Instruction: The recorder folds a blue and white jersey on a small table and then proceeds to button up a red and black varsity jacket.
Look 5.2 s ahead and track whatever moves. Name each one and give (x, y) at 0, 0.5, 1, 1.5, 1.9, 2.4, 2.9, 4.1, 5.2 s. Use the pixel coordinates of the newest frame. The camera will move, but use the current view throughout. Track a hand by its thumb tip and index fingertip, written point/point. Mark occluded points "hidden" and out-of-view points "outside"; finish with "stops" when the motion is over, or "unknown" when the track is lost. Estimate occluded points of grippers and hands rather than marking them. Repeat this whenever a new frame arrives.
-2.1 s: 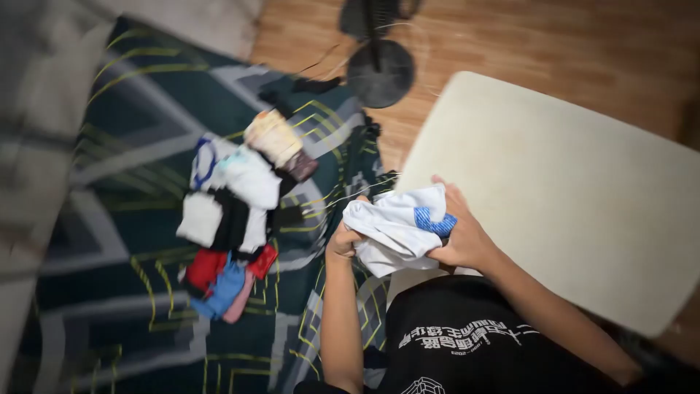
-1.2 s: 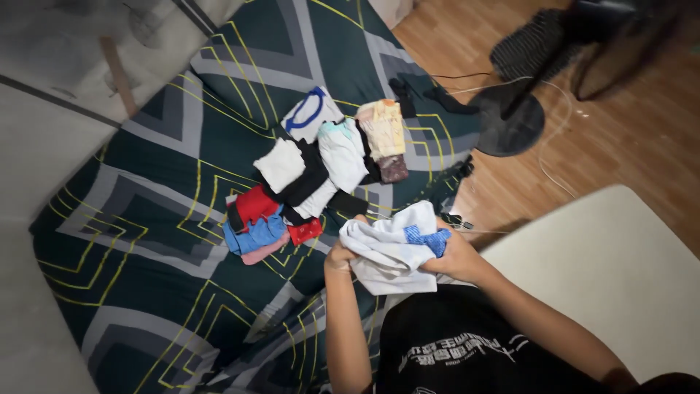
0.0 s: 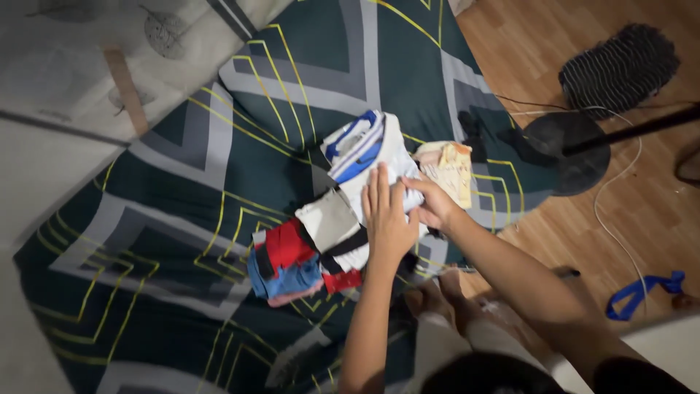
folded white garment with blue print: (374, 164) (347, 123) (341, 163) (341, 163) hidden hidden hidden hidden hidden
left hand: (412, 209)/(401, 181) (364, 164)/(358, 148) (458, 229)/(455, 202) outside outside outside outside outside outside
right hand: (405, 180)/(395, 170) (442, 174)/(434, 167) (503, 322)/(511, 308) outside outside outside outside outside outside

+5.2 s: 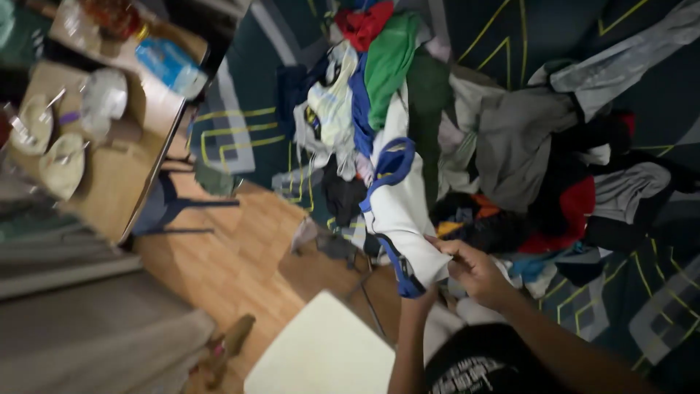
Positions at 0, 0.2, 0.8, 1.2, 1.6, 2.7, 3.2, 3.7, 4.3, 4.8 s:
white sleeveless jersey with blue trim: (402, 217) (373, 344) outside outside outside outside outside outside (310, 360) (325, 381)
left hand: (432, 267)/(405, 246) (393, 310)/(373, 287) outside outside outside outside outside outside outside outside
right hand: (447, 262)/(438, 253) outside outside outside outside outside outside outside (348, 297)/(363, 285) (346, 306)/(353, 303)

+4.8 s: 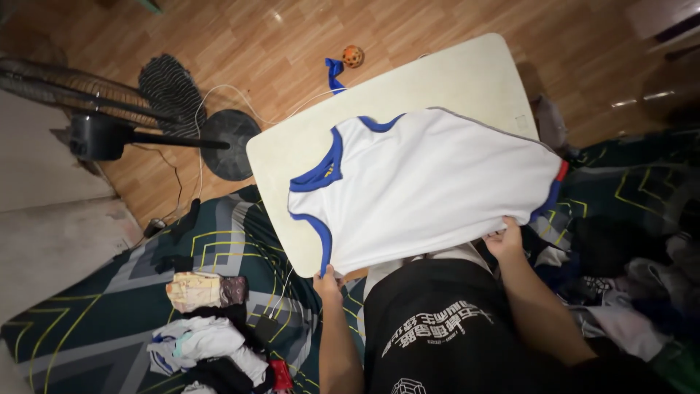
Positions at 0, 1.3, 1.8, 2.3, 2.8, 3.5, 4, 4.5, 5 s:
white sleeveless jersey with blue trim: (421, 188) (440, 203) (448, 179) (445, 178) (445, 196) (445, 202) (442, 200) (436, 201) (438, 207)
left hand: (329, 261)/(326, 264) (375, 139)/(372, 124) (324, 141)/(323, 137) (327, 126)/(326, 114) (314, 177)/(316, 171) (339, 183)/(337, 169) (402, 180)/(397, 177) (386, 211)/(382, 208) (322, 177)/(315, 181)
right hand: (504, 214)/(495, 211) (570, 150)/(580, 150) (554, 82)/(567, 65) (588, 90)/(574, 87) (590, 165)/(572, 145) (555, 191)/(555, 163) (585, 172)/(591, 173) (576, 176)/(584, 179) (580, 180)/(581, 185)

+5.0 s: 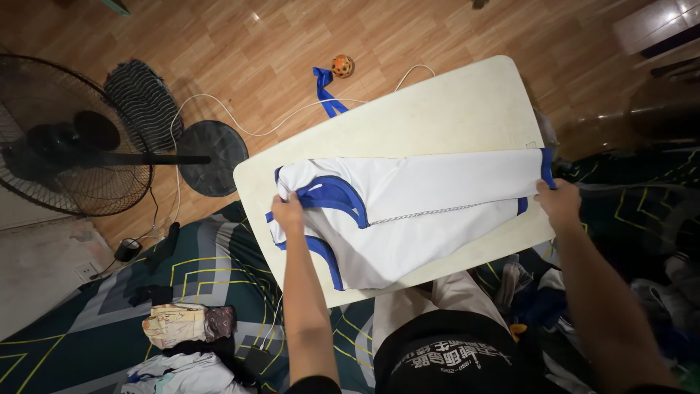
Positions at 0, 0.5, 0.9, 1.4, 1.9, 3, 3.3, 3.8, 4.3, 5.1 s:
white sleeveless jersey with blue trim: (410, 213) (404, 216) (402, 205) (401, 204) (402, 210) (401, 212) (402, 206) (402, 193) (404, 190) (399, 194)
left hand: (293, 191)/(286, 196) (274, 196)/(266, 191) (282, 219)/(256, 225) (322, 232)/(316, 240) (318, 236)/(312, 232) (287, 234)/(280, 238) (285, 236)/(278, 235) (274, 206)/(273, 207) (301, 212)/(275, 209) (316, 185)/(302, 172)
right hand: (538, 182)/(540, 186) (533, 187)/(540, 190) (513, 215)/(514, 217) (473, 199)/(477, 195) (465, 224)/(473, 217) (489, 259)/(490, 256) (506, 243)/(504, 244) (528, 202)/(525, 206) (497, 198)/(508, 181) (507, 191)/(521, 177)

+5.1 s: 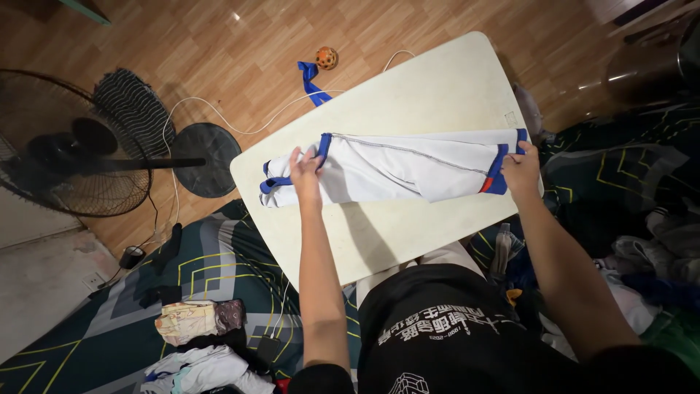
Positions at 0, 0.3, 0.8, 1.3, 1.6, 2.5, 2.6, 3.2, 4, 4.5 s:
white sleeveless jersey with blue trim: (396, 166) (402, 163) (405, 164) (404, 166) (405, 162) (405, 162) (402, 162) (400, 163) (413, 198) (418, 199)
left hand: (312, 160)/(298, 148) (283, 194)/(251, 197) (279, 192)/(274, 192) (274, 219)/(268, 215) (293, 214)/(265, 212) (311, 168)/(296, 159) (306, 197)/(285, 183) (292, 214)/(273, 206) (306, 252)/(287, 253) (293, 254)/(295, 255)
right hand: (505, 157)/(518, 143) (501, 168)/(515, 163) (496, 176)/(501, 184) (518, 183)/(513, 182) (522, 180)/(538, 163) (509, 139)/(515, 130) (511, 161)/(523, 148) (494, 177)/(500, 174) (512, 202)/(520, 195) (525, 204)/(532, 204)

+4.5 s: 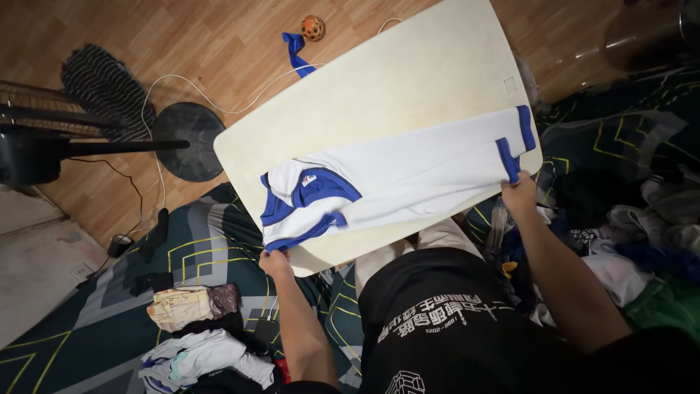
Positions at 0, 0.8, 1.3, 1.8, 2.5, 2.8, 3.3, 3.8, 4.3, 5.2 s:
left hand: (271, 240)/(273, 241) (334, 230)/(317, 232) (312, 226)/(303, 223) (272, 215)/(246, 208) (276, 245)/(274, 245) (289, 223)/(277, 225) (271, 203)/(271, 207) (245, 214)/(248, 212) (302, 238)/(286, 233) (375, 232)/(365, 229)
right hand: (502, 179)/(509, 178) (497, 172)/(500, 170) (495, 175)/(500, 170) (504, 168)/(515, 165) (519, 161)/(528, 160) (516, 159)/(523, 151) (515, 159)/(522, 159) (534, 156)/(540, 157) (532, 152)/(534, 157) (521, 167)/(519, 172)

